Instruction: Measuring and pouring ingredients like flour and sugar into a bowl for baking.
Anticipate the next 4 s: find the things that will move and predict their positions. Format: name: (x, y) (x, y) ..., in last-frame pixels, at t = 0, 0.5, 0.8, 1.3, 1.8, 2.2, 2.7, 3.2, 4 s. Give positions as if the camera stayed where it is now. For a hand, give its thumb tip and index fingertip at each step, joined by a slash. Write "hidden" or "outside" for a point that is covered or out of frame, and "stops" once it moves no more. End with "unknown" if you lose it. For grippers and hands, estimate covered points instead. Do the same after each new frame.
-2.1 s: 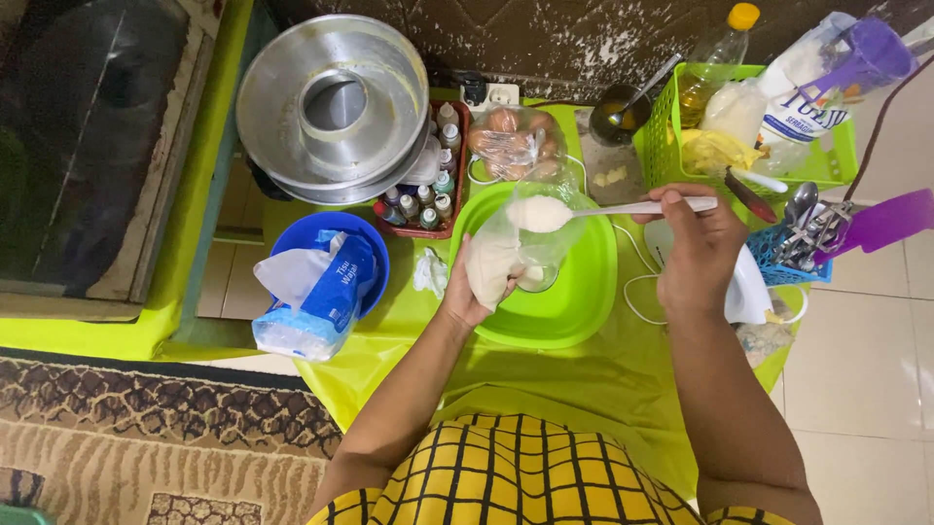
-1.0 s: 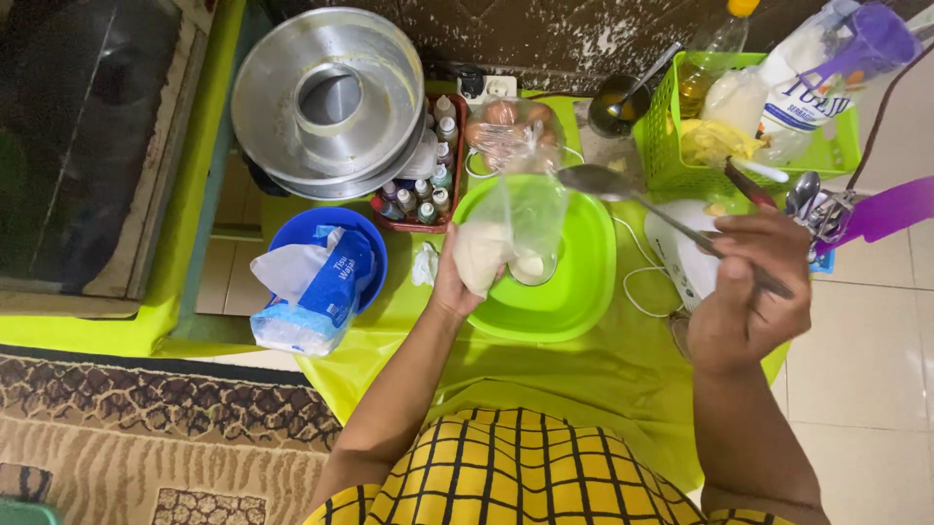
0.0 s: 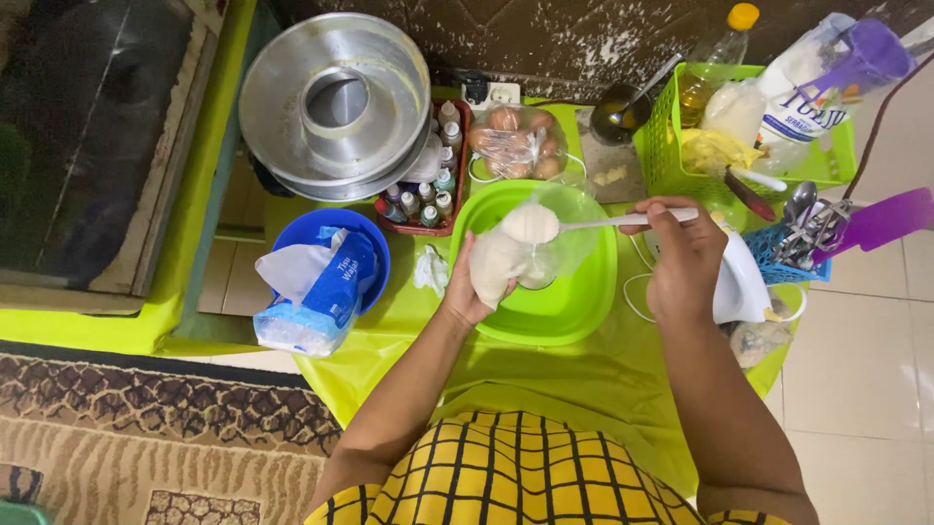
clear plastic bag of sugar: (511, 251) (497, 243) (474, 219) (508, 241) (527, 261) (526, 255) (516, 246) (503, 247) (506, 244)
long metal spoon: (601, 222) (647, 207) (639, 239) (661, 230) (567, 262) (604, 236) (614, 215) (649, 206) (675, 231)
left hand: (467, 223)/(506, 235) (452, 230)/(491, 227) (437, 228)/(472, 220) (452, 225)/(487, 226) (477, 227)/(507, 226) (478, 227)/(514, 235) (473, 225)/(511, 239) (462, 232)/(501, 230) (447, 220)/(482, 218)
right hand: (652, 209)/(650, 207) (713, 201)/(717, 191) (689, 236)/(686, 233) (729, 258)/(710, 254) (585, 256)/(577, 256) (655, 223)/(654, 221) (671, 199)/(669, 198) (718, 197)/(718, 187) (745, 273)/(730, 260)

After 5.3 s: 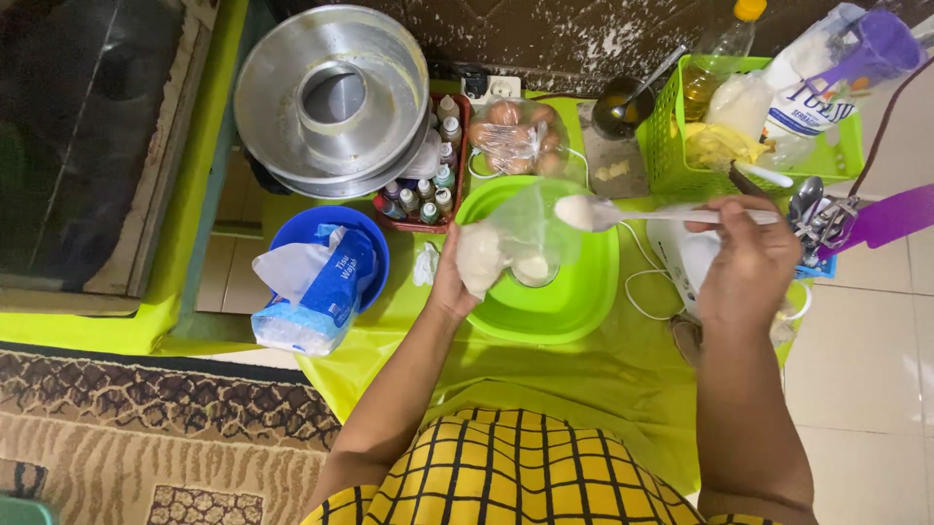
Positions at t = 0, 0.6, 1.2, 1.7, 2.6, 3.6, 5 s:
clear plastic bag of sugar: (505, 239) (495, 230) (522, 244) (511, 238) (509, 220) (645, 33) (595, 63)
long metal spoon: (664, 214) (703, 276) (562, 248) (642, 212) (587, 206) (688, 0) (600, 72)
small clear glass: (534, 265) (534, 265) (534, 265) (534, 265) (534, 265) (534, 265) (544, 245)
left hand: (452, 224)/(487, 222) (436, 212)/(471, 216) (476, 214)/(506, 210) (458, 216)/(494, 216) (463, 199)/(502, 197) (486, 200)/(487, 179) (553, 278)/(527, 188)
right hand: (731, 209)/(729, 201) (694, 248)/(686, 251) (572, 237)/(571, 233) (692, 198)/(691, 196) (613, 195)/(612, 193) (683, 11)/outside (537, 303)/(559, 230)

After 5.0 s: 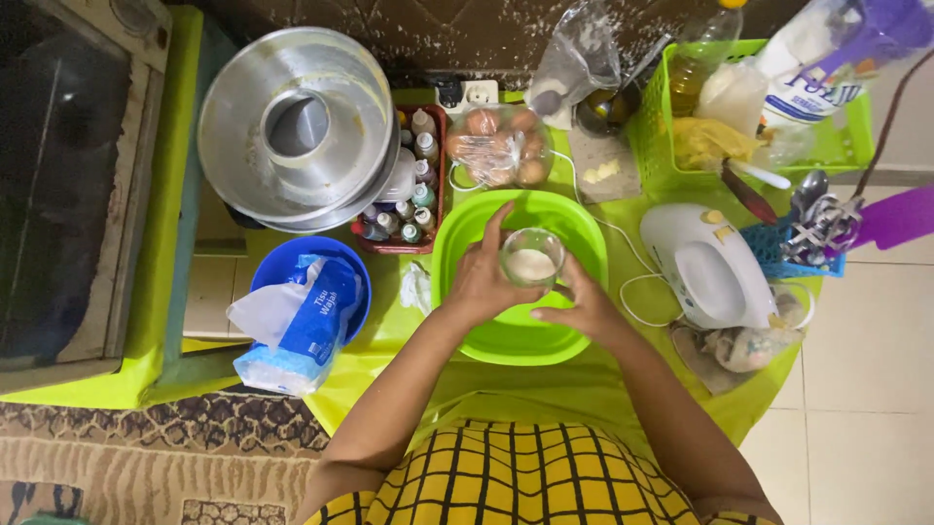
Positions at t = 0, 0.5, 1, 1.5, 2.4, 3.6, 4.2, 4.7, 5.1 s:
long metal spoon: (581, 70) (581, 70) (581, 70) (581, 70) (581, 70) (590, 94) (600, 81) (649, 71) (651, 79)
small clear glass: (531, 258) (558, 256) (551, 242) (637, 175) (591, 123) (570, 139) stops
left hand: (540, 292)/(508, 203) (469, 255)/(441, 211) (454, 274)/(444, 247) (455, 277)/(445, 248) (452, 289)/(445, 260) (455, 284)/(450, 257) (453, 284)/(449, 255) stops
right hand: (528, 317)/(546, 241) (566, 292)/(562, 223) (566, 234)/(539, 226) (607, 214)/(646, 142) (564, 156)/(600, 118) (616, 87)/(624, 101) (632, 69)/(618, 79) (687, 71)/(682, 66) (722, 85)/(715, 82)

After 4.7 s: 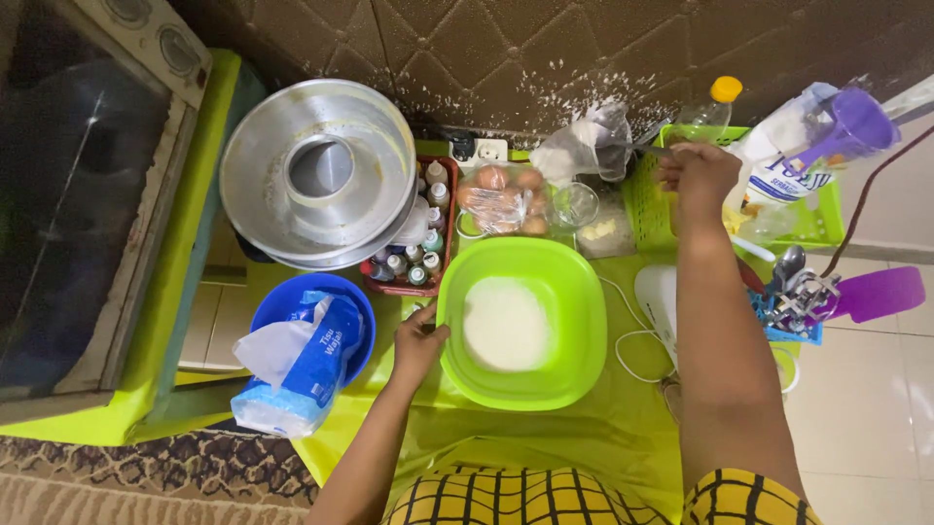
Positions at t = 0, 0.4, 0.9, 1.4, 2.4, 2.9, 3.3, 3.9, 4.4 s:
long metal spoon: (647, 149) (652, 160) (585, 284) (632, 155) hidden hidden hidden hidden hidden
small lidded plastic container of white powder: (413, 225) (413, 225) (413, 225) (413, 225) (413, 225) (413, 225) (415, 218) (482, 297) (520, 359)
left hand: (446, 332)/(441, 303) (446, 330)/(442, 300) (444, 331)/(439, 302) (443, 336)/(434, 306) (434, 318)/(433, 292) (364, 281)/(346, 258) (362, 284)/(342, 257) (418, 281)/(431, 268) (503, 324)/(526, 322)
right hand: (681, 152)/(677, 147) (716, 173)/(710, 170) (619, 295)/(612, 288) (645, 156)/(646, 153) (588, 289)/(588, 278) (436, 224)/(439, 218) (419, 227)/(427, 227) (526, 297)/(519, 289) (530, 289)/(541, 320)

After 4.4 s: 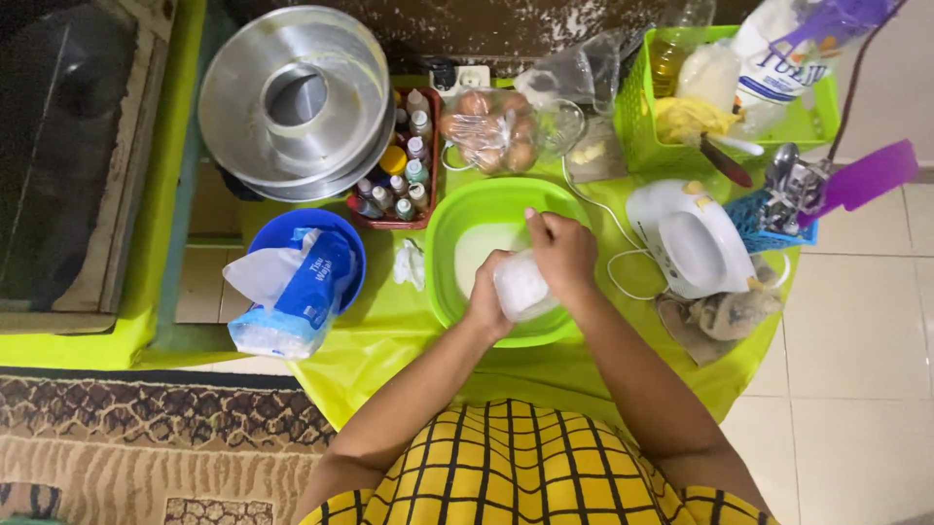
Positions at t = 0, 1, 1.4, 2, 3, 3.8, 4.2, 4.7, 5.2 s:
small lidded plastic container of white powder: (522, 284) (526, 277) (558, 278) (569, 271) (554, 261) (529, 266) (528, 268) (522, 262) (494, 271)
metal mixer beater: hidden hidden hidden hidden hidden (859, 208) (838, 235) outside (680, 289)
left hand: (506, 257)/(529, 256) (501, 245)/(525, 242) (526, 247)/(555, 239) (535, 240)/(566, 236) (506, 230)/(543, 224) (492, 240)/(529, 231) (493, 245)/(531, 234) (488, 238)/(527, 230) (455, 245)/(496, 228)
right hand: (531, 217)/(543, 249) (524, 231)/(545, 263) (639, 197)/(649, 231) (853, 263)/(861, 256) (852, 243)/(860, 247) (830, 250)/(830, 243) (849, 257)/(823, 254) outside (680, 225)/(664, 219)

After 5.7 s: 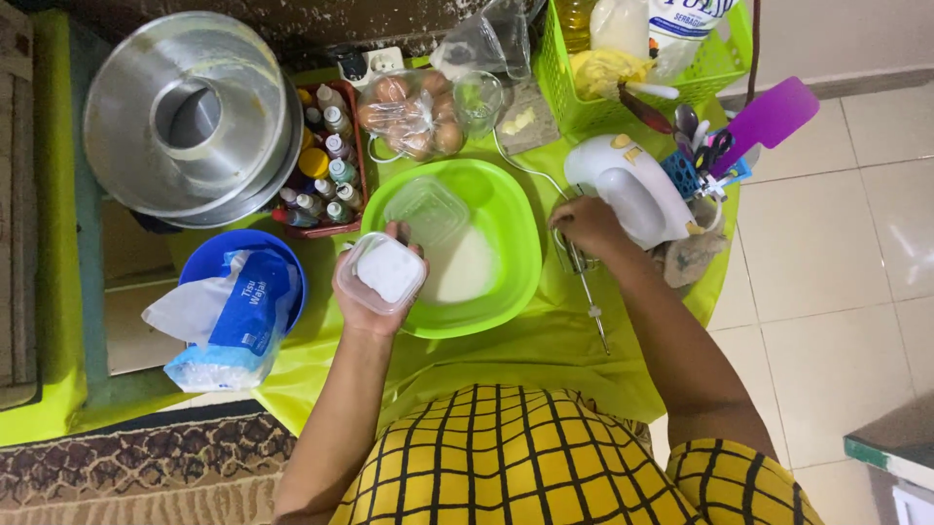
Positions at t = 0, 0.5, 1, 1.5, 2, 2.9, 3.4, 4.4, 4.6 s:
small lidded plastic container of white powder: (382, 273) (388, 270) (393, 271) (407, 258) (418, 249) (431, 246) (419, 247) (424, 252) (429, 252)
metal mixer beater: (584, 284) (577, 307) (576, 313) (550, 278) stops
metal wire mixer beater: hidden hidden hidden hidden (716, 193) (568, 256) (564, 275) stops
purple measuring spoon: hidden hidden hidden hidden hidden hidden hidden (734, 191) (757, 198)
left hand: (348, 252)/(386, 225) (355, 248)/(395, 223) (362, 248)/(399, 221) (377, 235)/(415, 212) (386, 224)/(423, 203) (406, 219)/(446, 202) (394, 221)/(434, 202) (397, 226)/(435, 208) (408, 224)/(437, 210)
right hand: (558, 223)/(548, 224) (526, 263)/(535, 234) (542, 272)/(542, 251) (532, 219)/(540, 196) (716, 221)/(715, 180) (556, 262)/(571, 258) (743, 209)/(733, 196) (753, 192)/(744, 193) (818, 201)/(819, 208)

